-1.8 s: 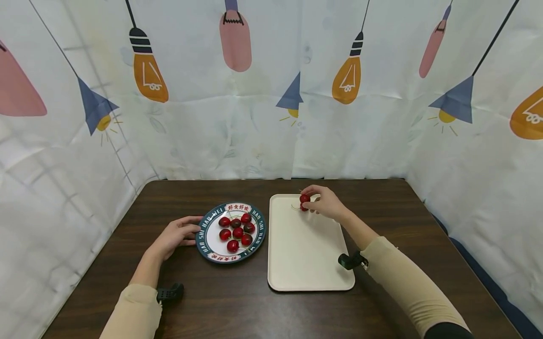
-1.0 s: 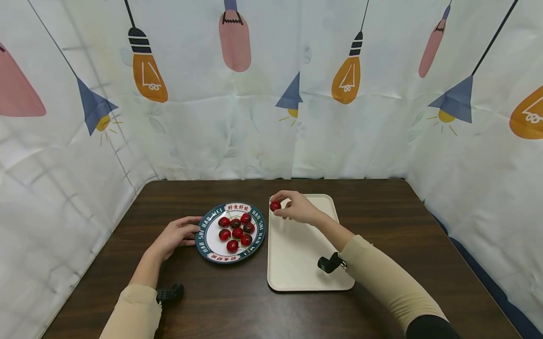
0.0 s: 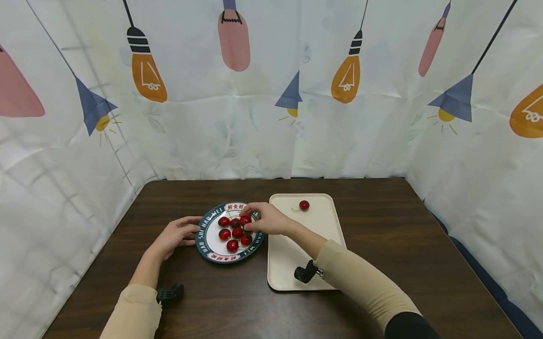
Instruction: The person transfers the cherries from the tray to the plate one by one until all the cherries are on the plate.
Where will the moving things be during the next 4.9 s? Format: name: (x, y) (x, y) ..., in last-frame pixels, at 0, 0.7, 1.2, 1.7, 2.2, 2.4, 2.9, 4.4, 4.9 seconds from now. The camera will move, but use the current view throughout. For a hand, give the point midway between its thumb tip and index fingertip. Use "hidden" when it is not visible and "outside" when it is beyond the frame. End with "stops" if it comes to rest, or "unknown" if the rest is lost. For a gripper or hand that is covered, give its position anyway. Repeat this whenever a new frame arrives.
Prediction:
red cherry: (245, 220) (230, 232) (224, 235) (215, 245) stops
right hand: (232, 224) (216, 237) (211, 239) (213, 237) (227, 229) (236, 225) (258, 217) (297, 204) (296, 203)

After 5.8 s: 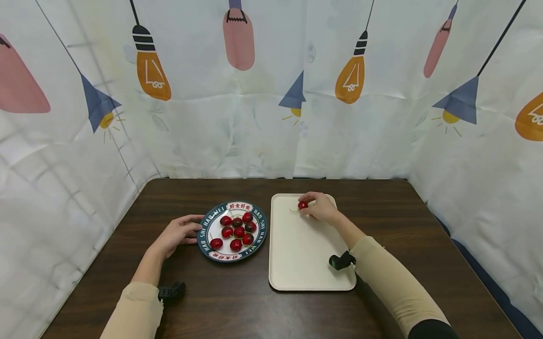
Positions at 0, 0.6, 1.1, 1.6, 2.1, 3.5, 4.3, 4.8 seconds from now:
red cherry: (303, 205) (290, 204) (274, 207) (262, 208) (253, 210) (236, 211) (231, 211) (231, 211)
right hand: (292, 208) (278, 208) (261, 210) (249, 212) (241, 214) (222, 215) (227, 212) (247, 220)

